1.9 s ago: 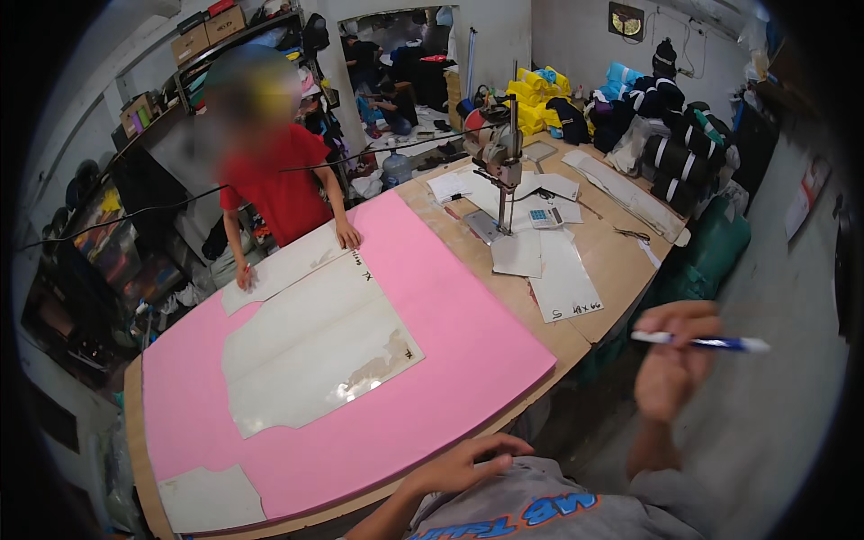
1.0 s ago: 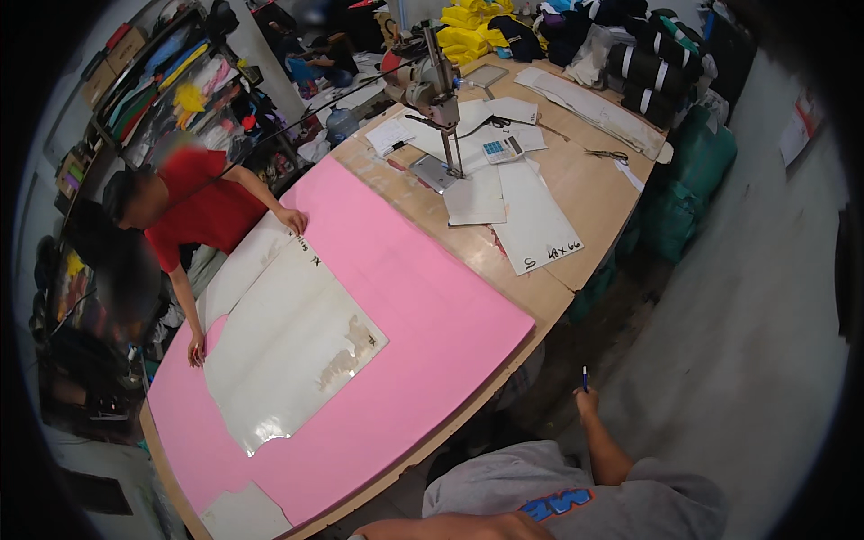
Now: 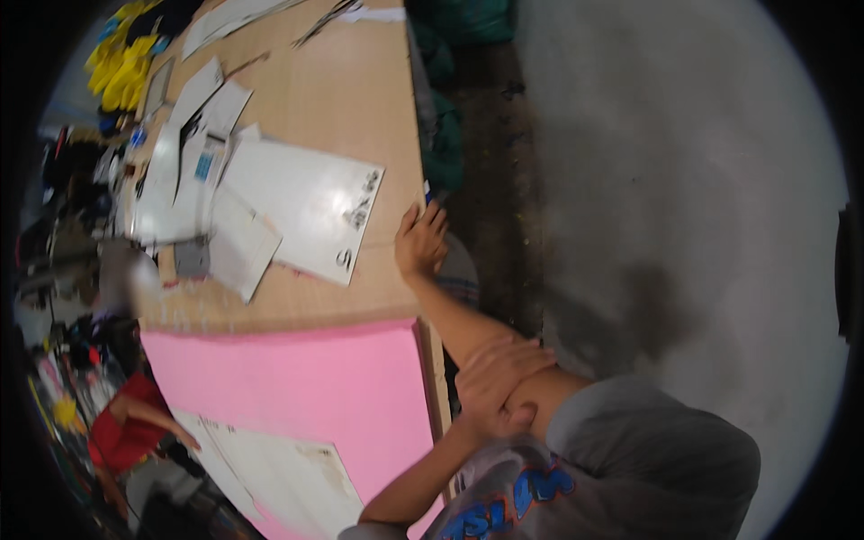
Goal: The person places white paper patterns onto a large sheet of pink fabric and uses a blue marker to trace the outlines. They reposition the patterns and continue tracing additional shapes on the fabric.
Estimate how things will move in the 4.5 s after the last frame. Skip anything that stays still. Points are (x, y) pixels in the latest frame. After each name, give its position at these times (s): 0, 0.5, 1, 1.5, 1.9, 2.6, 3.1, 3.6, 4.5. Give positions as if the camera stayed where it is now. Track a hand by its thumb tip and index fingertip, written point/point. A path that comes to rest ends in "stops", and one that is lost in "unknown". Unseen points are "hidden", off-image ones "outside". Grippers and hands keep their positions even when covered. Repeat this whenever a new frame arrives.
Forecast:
blue marker with white end: (428, 197) (433, 198) (456, 199) (474, 200) (482, 259) (489, 343) (477, 358) (483, 383) (436, 490)
left hand: (541, 400)/(547, 355) (516, 386)/(540, 350) (505, 380)/(516, 343) (465, 468)/(464, 444) (470, 479)/(469, 464) (475, 473)/(481, 459) (480, 476)/(485, 465) (482, 471)/(484, 462) (449, 515)/(449, 502)
right hand: (413, 205)/(431, 202) (416, 207)/(435, 204) (420, 197)/(442, 196) (472, 213)/(473, 208) (507, 317)/(510, 309) (494, 352)/(498, 341) (486, 369)/(490, 358) (488, 390)/(492, 377) (443, 491)/(450, 487)

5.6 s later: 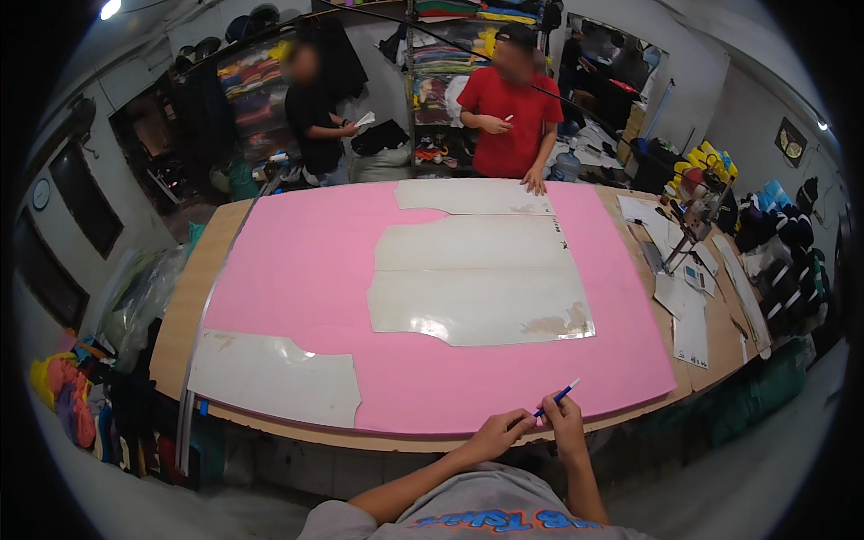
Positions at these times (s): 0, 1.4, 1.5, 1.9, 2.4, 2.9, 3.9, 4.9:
blue marker with white end: (555, 401) (601, 395) (609, 393) (671, 387) (671, 389) (669, 394) (665, 394) (714, 367)
left hand: (533, 421)/(534, 425) (555, 411)/(554, 415) (561, 407)/(561, 409) (624, 399)/(624, 400) (647, 406)/(643, 412) (647, 410)/(641, 430) (648, 416)/(641, 425) (624, 414)/(622, 418)
right hand: (546, 397)/(541, 408) (598, 395)/(588, 399) (610, 391)/(599, 395) (677, 381)/(666, 384) (671, 390)/(667, 390) (669, 398)/(663, 405) (667, 394)/(660, 402) (710, 363)/(705, 368)

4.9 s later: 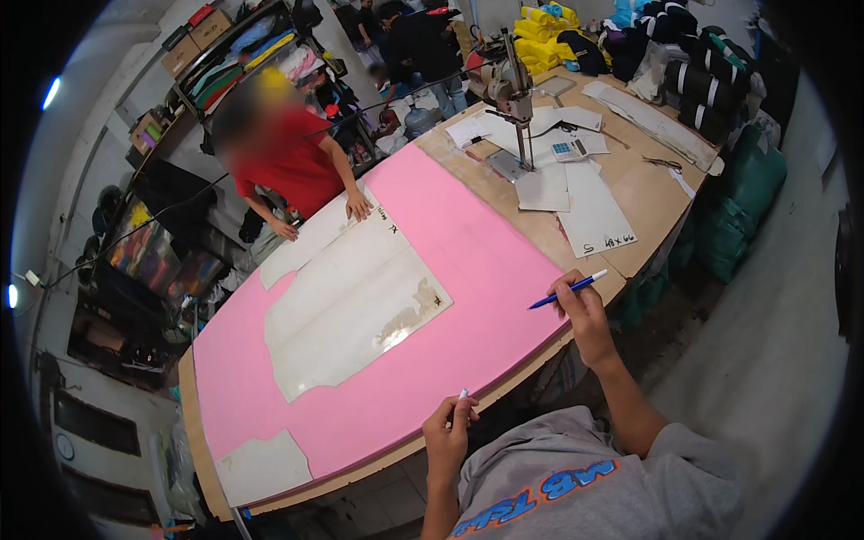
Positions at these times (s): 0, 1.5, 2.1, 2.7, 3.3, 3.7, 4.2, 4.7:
blue marker with white end: (567, 290) (500, 385) (489, 397) (472, 407) (513, 354) (488, 305) (427, 249) (419, 273)
left hand: (464, 399)/(474, 399) (484, 408)/(479, 399) (478, 397)/(479, 391) (461, 408)/(465, 397) (458, 414)/(458, 423) (435, 385)/(452, 397) (398, 274)/(386, 267) (398, 273)/(382, 266)
right hand: (555, 290)/(550, 300) (506, 387)/(490, 384) (490, 403)/(489, 396) (467, 415)/(464, 411) (501, 359)/(497, 357) (474, 305)/(469, 304) (416, 248)/(417, 244) (413, 271)/(412, 262)

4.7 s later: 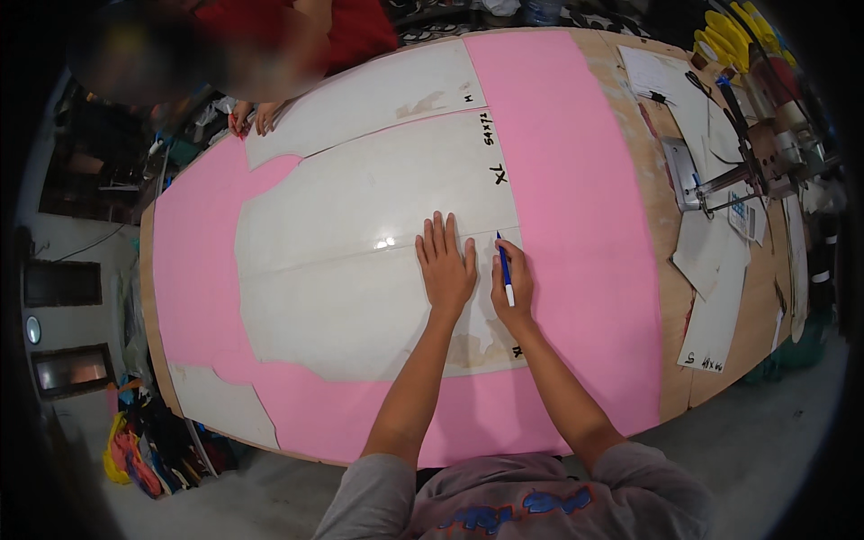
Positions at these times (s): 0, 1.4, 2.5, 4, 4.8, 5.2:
blue marker with white end: (505, 269) (531, 319) hidden hidden (574, 400) (535, 346)
left hand: (471, 241)/(449, 215) (456, 392)/(448, 371) (441, 490)/(422, 488) (427, 463)/(435, 452) (375, 382)/(377, 367) (357, 366)/(356, 357)
right hand: (498, 260)/(502, 242) (523, 315)/(525, 295) (535, 493)/(534, 493) (519, 459)/(519, 456) (574, 393)/(579, 381) (526, 342)/(531, 328)

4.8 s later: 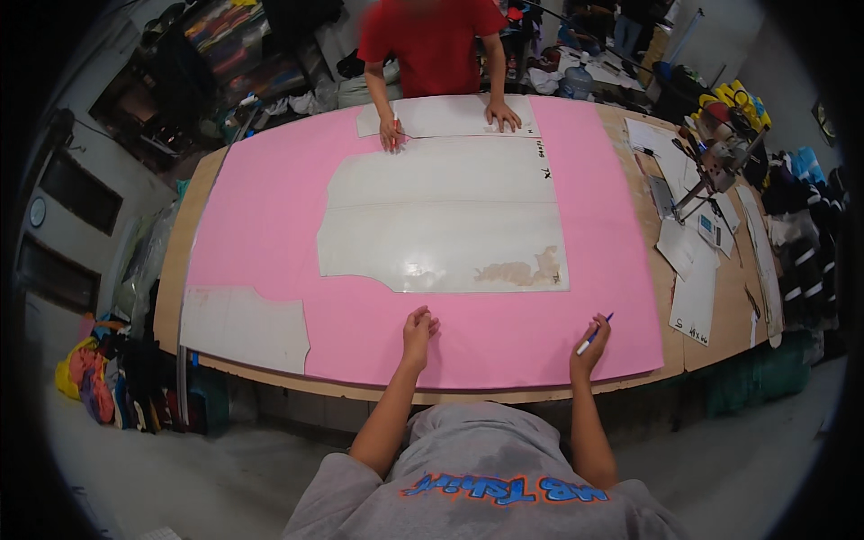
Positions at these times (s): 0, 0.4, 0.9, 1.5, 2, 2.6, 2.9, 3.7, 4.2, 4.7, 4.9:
blue marker with white end: (594, 335) (562, 293) (560, 299) (559, 301) (555, 302) (560, 304) (559, 304) (570, 301) (578, 224) (566, 217) (564, 219)
left hand: (428, 314)/(427, 308) (410, 303)/(406, 302) (410, 298)/(408, 299) (410, 297)/(417, 301) (410, 300)/(414, 303) (414, 301)/(418, 304) (412, 300)/(417, 304) (412, 300)/(409, 301) (531, 238)/(530, 217) (551, 256)/(541, 213) (551, 261)/(542, 214)
right hand: (594, 326)/(597, 318) (556, 288)/(560, 278) (552, 297)/(558, 283) (554, 296)/(558, 285) (551, 297)/(556, 286) (554, 300)/(559, 286) (553, 300)/(558, 288) (568, 294)/(571, 281) (572, 214)/(568, 215) (558, 211)/(557, 214) (558, 215)/(558, 217)

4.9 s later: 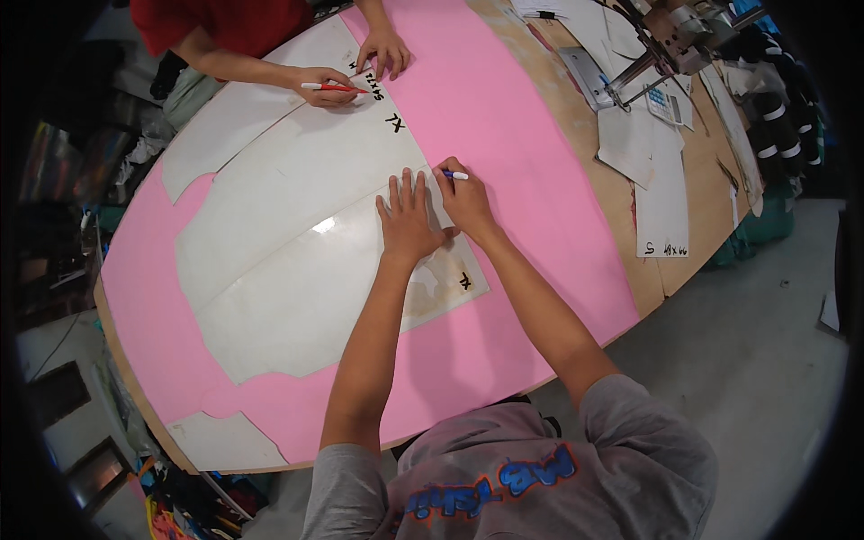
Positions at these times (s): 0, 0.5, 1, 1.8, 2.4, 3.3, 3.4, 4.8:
blue marker with white end: (451, 174) (491, 267) (503, 296) (365, 333) (216, 325) (229, 351) (232, 352) (254, 365)
left hand: (455, 233)/(418, 174) (453, 226)/(425, 193) (469, 271)/(454, 233) (271, 340)/(259, 321) (271, 368)/(253, 353) (281, 361)/(265, 350) (281, 361)/(265, 351) (240, 334)/(244, 318)
right hand: (439, 173)/(442, 173) (481, 264)/(484, 263) (494, 293)/(498, 288) (354, 340)/(356, 333) (212, 335)/(216, 328) (229, 355)/(229, 348) (231, 357)/(231, 351) (249, 373)/(251, 369)

